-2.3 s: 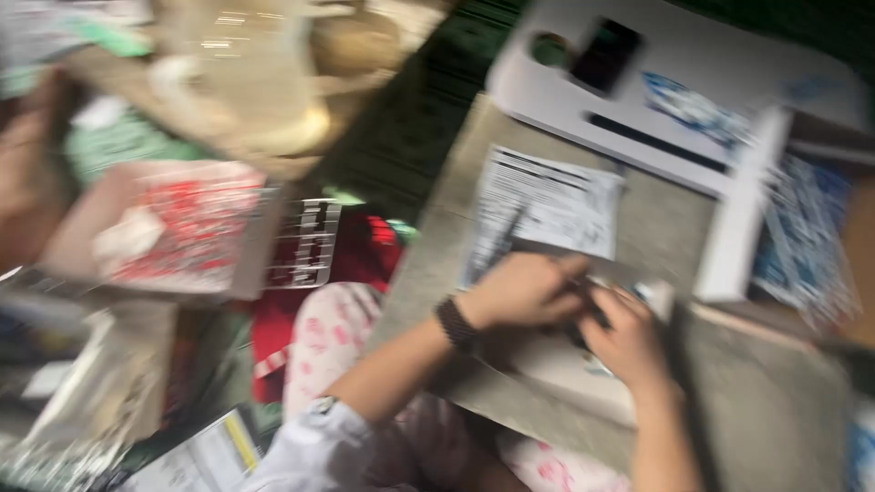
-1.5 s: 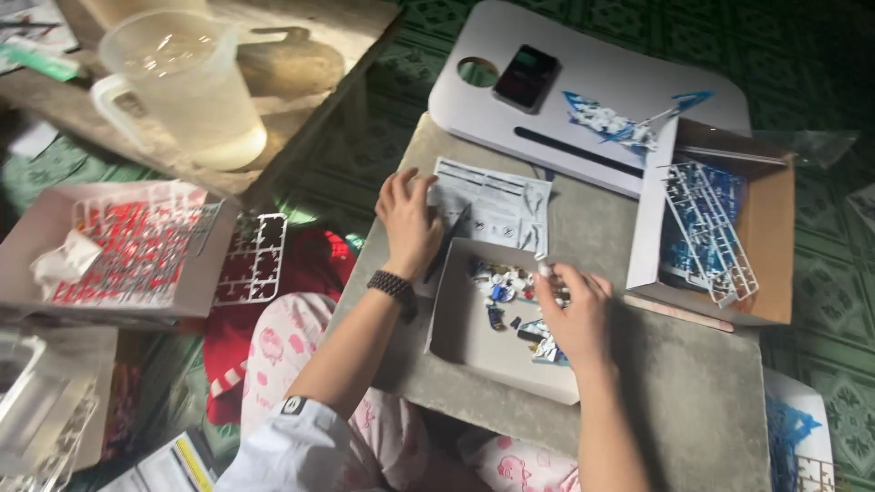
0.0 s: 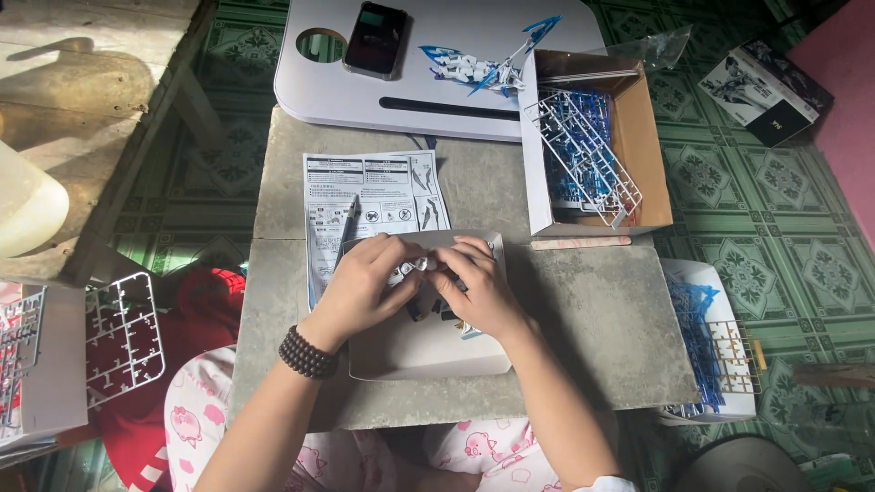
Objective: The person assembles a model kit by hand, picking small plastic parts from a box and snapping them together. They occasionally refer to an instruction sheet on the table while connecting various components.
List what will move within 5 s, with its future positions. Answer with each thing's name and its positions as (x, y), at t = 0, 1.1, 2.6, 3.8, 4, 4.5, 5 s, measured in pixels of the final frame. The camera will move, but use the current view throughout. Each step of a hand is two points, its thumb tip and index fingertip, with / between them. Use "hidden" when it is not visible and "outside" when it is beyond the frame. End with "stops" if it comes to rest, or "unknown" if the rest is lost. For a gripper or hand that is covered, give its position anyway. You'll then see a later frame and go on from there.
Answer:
small white model part: (410, 268) (427, 258) stops
left hand: (426, 270)/(419, 261) (421, 270)/(405, 279) (418, 276)/(404, 270) (416, 275)/(404, 275) (416, 274)/(404, 275) (416, 272)/(406, 268) (417, 274)/(414, 257)
right hand: (430, 269)/(427, 258) (427, 270)/(426, 253) (430, 267)/(427, 258) (425, 286)/(416, 248) (423, 284)/(415, 248) (432, 270)/(418, 249) (435, 270)/(430, 256)

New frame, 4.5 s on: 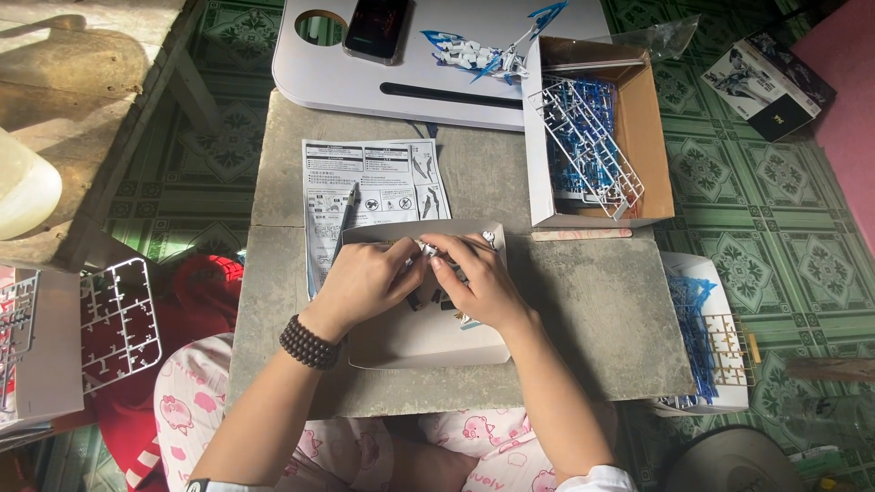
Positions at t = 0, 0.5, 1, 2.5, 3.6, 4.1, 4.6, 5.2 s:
left hand: (420, 262)/(409, 258) (421, 265)/(418, 247) (417, 252)/(413, 245) (390, 271)/(396, 261) (394, 274)/(405, 265) (391, 276)/(404, 263) (392, 277)/(400, 260) (406, 267)/(400, 258)
right hand: (436, 261)/(423, 239) (439, 260)/(434, 246) (434, 255)/(438, 252) (431, 284)/(422, 269) (437, 275)/(436, 272) (430, 274)/(427, 272) (432, 281)/(420, 267) (425, 270)/(424, 272)

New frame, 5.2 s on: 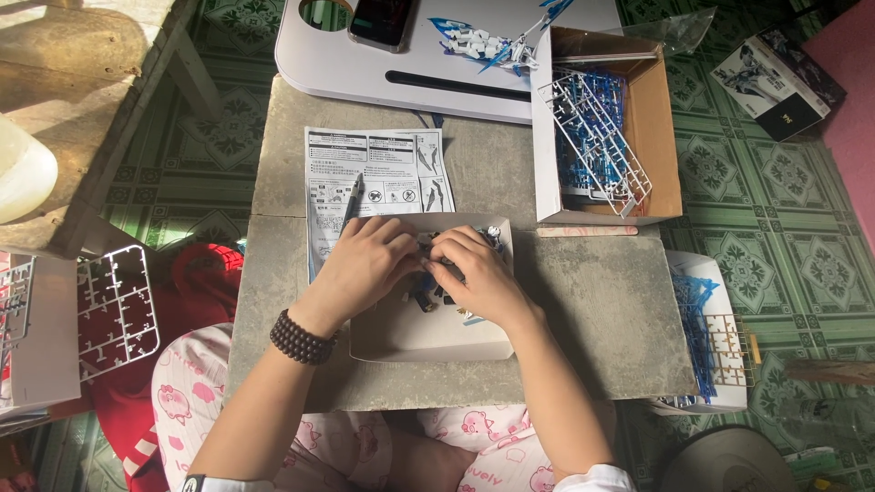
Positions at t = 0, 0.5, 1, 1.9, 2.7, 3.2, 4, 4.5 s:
small dark blue model part: hidden hidden hidden (433, 250) (434, 246) (433, 246) (459, 239) (470, 228)
left hand: (416, 261)/(409, 252) (378, 246)/(386, 244) (411, 271)/(407, 255) (415, 250)/(425, 212) (431, 260)/(430, 208) (433, 261)/(431, 201) (416, 263)/(424, 257) (418, 281)/(434, 288)
right hand: (435, 264)/(433, 266) (435, 256)/(436, 255) (444, 257)/(438, 247) (430, 258)/(426, 237) (437, 252)/(431, 234) (440, 248)/(432, 232) (473, 239)/(450, 219) (480, 227)/(473, 210)

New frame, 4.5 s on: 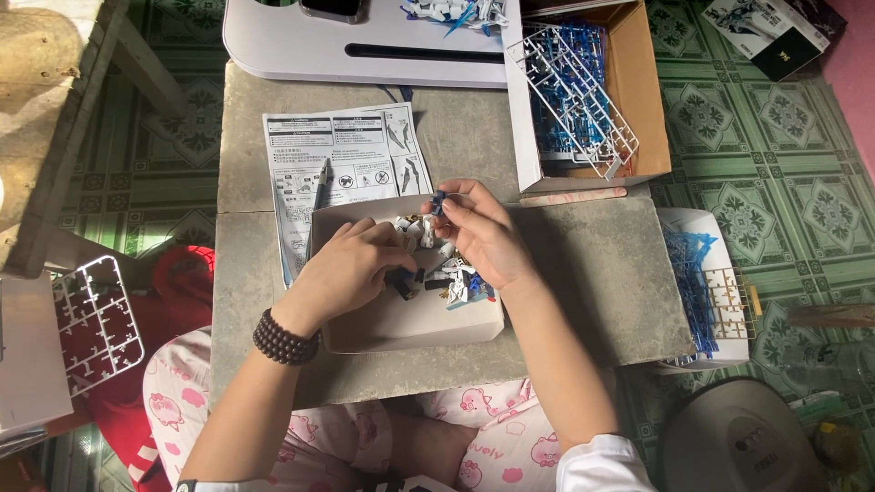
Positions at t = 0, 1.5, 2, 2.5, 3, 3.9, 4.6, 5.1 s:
small dark blue model part: (437, 204) (480, 183) (477, 186) (473, 189) (476, 189) (484, 190) (490, 189) (494, 186)
left hand: (388, 264)/(406, 270) (329, 219)/(355, 225) (375, 240)/(384, 261) (373, 239)/(380, 262) (393, 258)/(414, 267) (435, 292)/(461, 271) (430, 311)/(424, 296) (300, 171)/(308, 177)
right hand: (447, 202)/(440, 184) (495, 174)/(482, 169) (490, 176)/(478, 170) (486, 180)/(472, 173) (490, 181)/(474, 174) (500, 179)/(482, 173) (505, 179)/(488, 173) (509, 177)/(492, 171)

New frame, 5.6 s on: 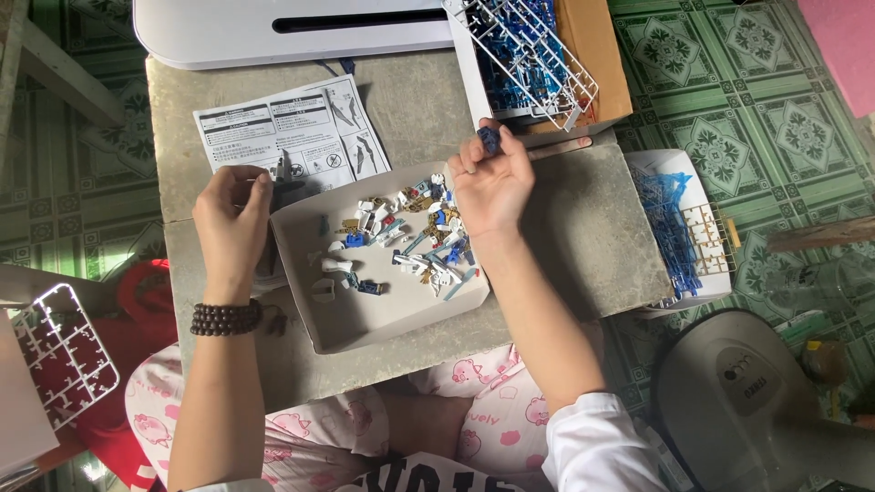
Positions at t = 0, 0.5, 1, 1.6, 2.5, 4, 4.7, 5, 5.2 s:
dark pen-shaped hobby knife: (280, 184) (280, 184) (250, 185) (175, 191) (306, 206) (335, 217) (258, 236) (171, 278) (208, 268)
small dark blue model part: (488, 139) (486, 141) (486, 142) (400, 181) (435, 169) (408, 190) (361, 190) (397, 158) (419, 149)
left hand: (261, 178)/(263, 172) (280, 201)/(258, 171) (294, 208)/(303, 204) (260, 179)/(252, 164) (353, 217)/(355, 146) (366, 225)/(377, 213) (344, 245)/(332, 180) (278, 242)/(292, 228) (308, 238)/(327, 207)
right hand: (506, 129)/(488, 122) (504, 130)/(484, 123) (502, 130)/(483, 124) (405, 172)/(386, 166) (448, 139)/(439, 152) (401, 180)/(400, 188) (359, 193)/(361, 195) (402, 132)/(396, 135) (415, 158)/(408, 144)

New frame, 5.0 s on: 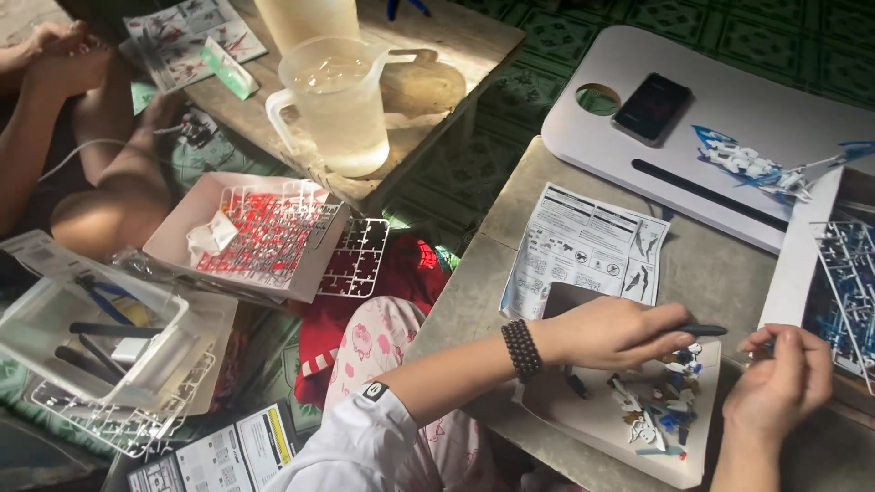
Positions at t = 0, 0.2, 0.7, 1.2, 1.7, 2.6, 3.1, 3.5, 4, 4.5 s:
dark pen-shaped hobby knife: (688, 331) (741, 359) (742, 358) (782, 404) (776, 416) (773, 370) (792, 392) (782, 397) (758, 408) (713, 395)
small dark blue model part: (760, 350) (767, 354) (781, 357) (825, 381) (826, 376) (828, 375) (831, 371) hidden hidden hidden
left hand: (680, 343)/(674, 335) (731, 369)/(751, 358) (746, 372)/(746, 360) (797, 424)/(802, 421) (788, 437)/(792, 433) (789, 386)/(785, 383) (790, 399)/(789, 390) (791, 413)/(785, 400) (740, 404)/(744, 401) (692, 419)/(691, 403)
right hand: (789, 338)/(782, 336) (754, 356)/(758, 341) (757, 347)/(757, 340) (805, 367)/(800, 360) (807, 365)/(800, 358) (811, 365)/(804, 355) (817, 362)/(811, 354) (817, 360)/(809, 352) (815, 362)/(809, 354) (836, 359)/(827, 349)

